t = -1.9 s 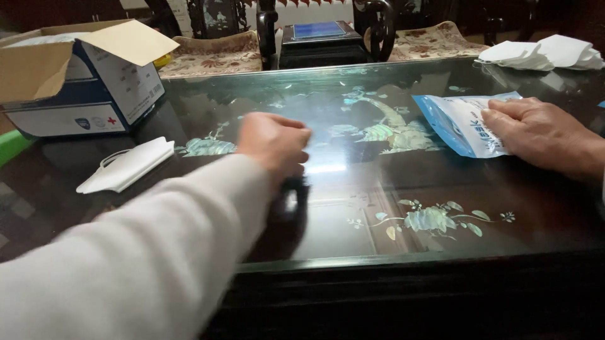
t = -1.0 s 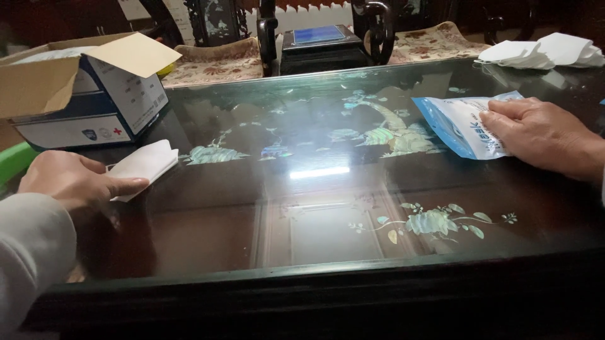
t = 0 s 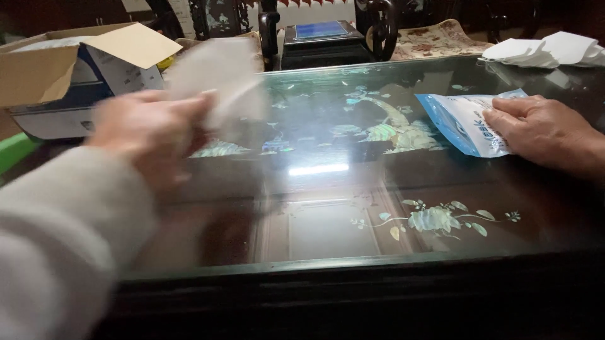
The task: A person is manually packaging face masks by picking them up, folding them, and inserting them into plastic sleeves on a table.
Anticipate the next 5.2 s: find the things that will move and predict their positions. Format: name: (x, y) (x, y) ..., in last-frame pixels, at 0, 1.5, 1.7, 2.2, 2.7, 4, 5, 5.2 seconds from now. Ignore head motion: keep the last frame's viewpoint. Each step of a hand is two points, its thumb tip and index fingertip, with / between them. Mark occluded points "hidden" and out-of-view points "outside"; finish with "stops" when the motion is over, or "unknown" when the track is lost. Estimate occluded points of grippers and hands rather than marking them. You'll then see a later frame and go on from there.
white folded face mask: (216, 83) (359, 102) (377, 120) (372, 140) (376, 140) (353, 150) hidden hidden
blue and white plastic mask pouch: (475, 122) (496, 102) (496, 102) (496, 102) (461, 112) (402, 153) stops
left hand: (217, 107)/(207, 111) (351, 141)/(362, 132) (358, 138)/(369, 126) (359, 136)/(352, 124) (363, 133)/(350, 130) (352, 128)/(367, 117) (384, 159)/(377, 161) (360, 168)/(364, 159)
right hand: (484, 114)/(493, 106) (397, 117)/(384, 125) (383, 115)/(372, 121) (378, 131)/(381, 124) (435, 125)/(462, 110) (391, 115)/(397, 121) (408, 127)/(401, 114) (400, 133)/(395, 121)

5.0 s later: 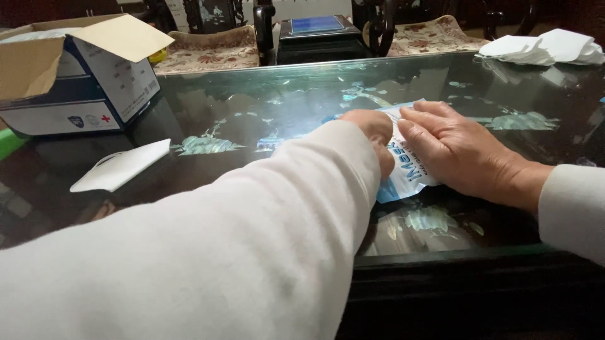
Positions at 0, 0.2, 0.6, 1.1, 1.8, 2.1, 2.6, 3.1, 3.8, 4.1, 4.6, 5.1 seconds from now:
white folded face mask: (121, 167) (121, 167) (121, 167) (121, 167) (121, 169) (121, 164) (321, 109) (352, 111) (349, 100) (358, 116) (349, 133) (356, 132)
blue and white plastic mask pouch: (406, 154) (402, 153) (402, 148) (478, 126) (479, 128) (480, 128) (477, 127) (495, 107) (495, 107) (495, 107) (495, 107) (461, 115)
left hand: (380, 157)/(373, 159) (356, 167)/(360, 157) (332, 154)/(326, 154) (291, 138)/(286, 133) (117, 181)/(81, 185) (117, 182)/(81, 181) (295, 103)/(284, 117) (323, 122)/(326, 119) (341, 143)/(352, 131) (339, 138)/(349, 129) (329, 99)/(347, 110) (346, 137)/(345, 123)
right hand: (405, 125)/(398, 111) (397, 132)/(392, 118) (405, 134)/(407, 116) (488, 115)/(490, 106) (491, 114)/(494, 107) (491, 114)/(495, 107) (485, 115)/(492, 107) (401, 66)/(395, 87) (362, 129)/(360, 132) (386, 104)/(366, 126) (361, 129)/(368, 118) (441, 125)/(471, 107)

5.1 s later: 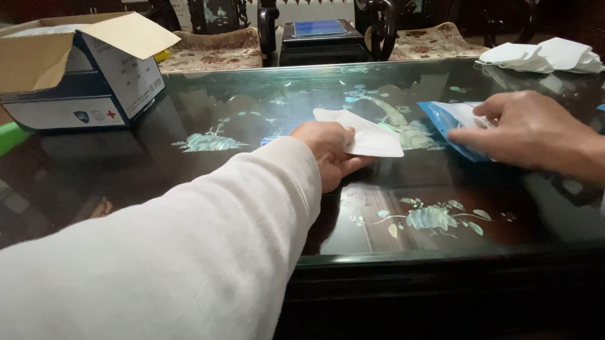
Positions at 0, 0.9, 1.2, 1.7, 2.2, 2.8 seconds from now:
white folded face mask: (363, 135) (387, 146) (373, 150) hidden hidden hidden
blue and white plastic mask pouch: (469, 121) (435, 139) (426, 145) (397, 159) (392, 163) (390, 159)
left hand: (352, 139)/(352, 126) (379, 147)/(372, 133) (366, 144)/(351, 151) (368, 124)/(367, 129) (359, 148)/(365, 143) (356, 153)/(342, 149)
right hand: (448, 130)/(478, 113) (412, 141)/(408, 152) (388, 144)/(389, 161) (388, 115)/(392, 120) (389, 134)/(388, 116) (377, 140)/(377, 137)

